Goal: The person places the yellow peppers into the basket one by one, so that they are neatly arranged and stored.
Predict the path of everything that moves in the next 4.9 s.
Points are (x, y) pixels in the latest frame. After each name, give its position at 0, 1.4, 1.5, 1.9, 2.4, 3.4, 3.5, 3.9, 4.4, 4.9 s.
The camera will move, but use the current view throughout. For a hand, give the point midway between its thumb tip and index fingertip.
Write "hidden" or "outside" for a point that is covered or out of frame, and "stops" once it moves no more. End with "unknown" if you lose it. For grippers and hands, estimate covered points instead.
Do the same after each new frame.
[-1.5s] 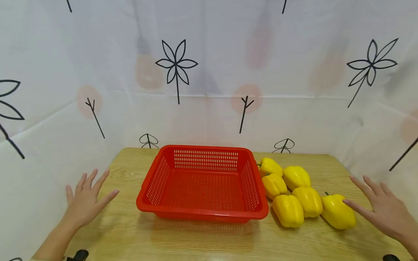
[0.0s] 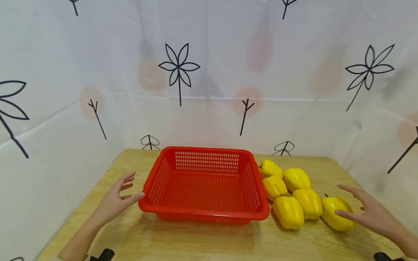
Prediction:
yellow bell pepper: (338, 213) (336, 213) (336, 213) (336, 207) (336, 194) (322, 175) (319, 174) (308, 169) (297, 165) (289, 161)
left hand: (144, 183) (153, 193) stops
right hand: (344, 198) (339, 205) (339, 205) (342, 201) (345, 189) (331, 171) (329, 169) (318, 164) (307, 160) (299, 155)

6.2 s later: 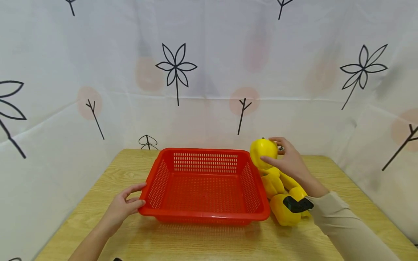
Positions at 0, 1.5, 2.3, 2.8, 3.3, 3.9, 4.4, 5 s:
yellow bell pepper: (264, 154) (229, 154) (211, 157) (199, 158) (189, 165) (177, 174) stops
right hand: (272, 148) (236, 150) (218, 152) (204, 154) (192, 160) (182, 171) (183, 170) (185, 163)

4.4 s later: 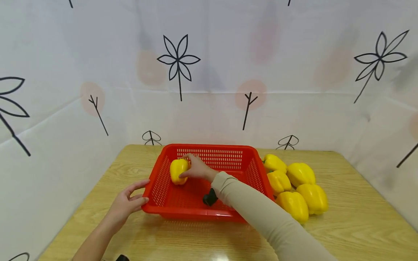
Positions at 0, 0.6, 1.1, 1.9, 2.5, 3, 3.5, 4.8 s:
right hand: (186, 167) (188, 161) (193, 155) (205, 155) (225, 160) (240, 165) (252, 169) (284, 180)

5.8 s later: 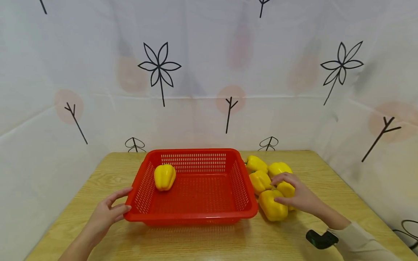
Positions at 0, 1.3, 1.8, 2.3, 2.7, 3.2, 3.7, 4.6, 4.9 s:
yellow bell pepper: (287, 192) (291, 195) (290, 194) (293, 193) (295, 190) (294, 182) (289, 173) (273, 159) (265, 156)
right hand: (279, 193) (295, 200) (294, 199) (297, 196) (299, 193) (300, 186) (295, 176) (279, 161) (269, 159)

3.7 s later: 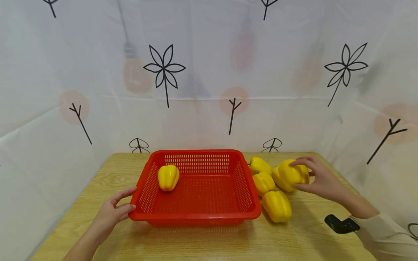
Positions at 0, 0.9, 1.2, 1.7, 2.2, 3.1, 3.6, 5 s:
yellow bell pepper: (293, 174) (278, 159) (270, 157) (253, 154) (238, 154) (219, 158) (209, 159) (192, 175)
right hand: (299, 178) (283, 162) (273, 160) (256, 156) (241, 157) (221, 159) (211, 160) (193, 177)

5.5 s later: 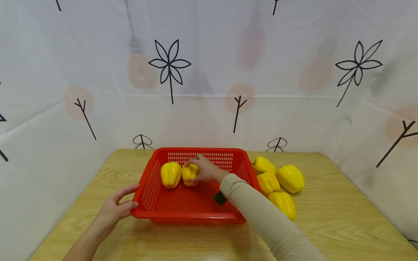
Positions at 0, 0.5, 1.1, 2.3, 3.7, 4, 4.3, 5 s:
right hand: (193, 176) (196, 171) (195, 166) (215, 164) (249, 174) (255, 177) (261, 182) (274, 197)

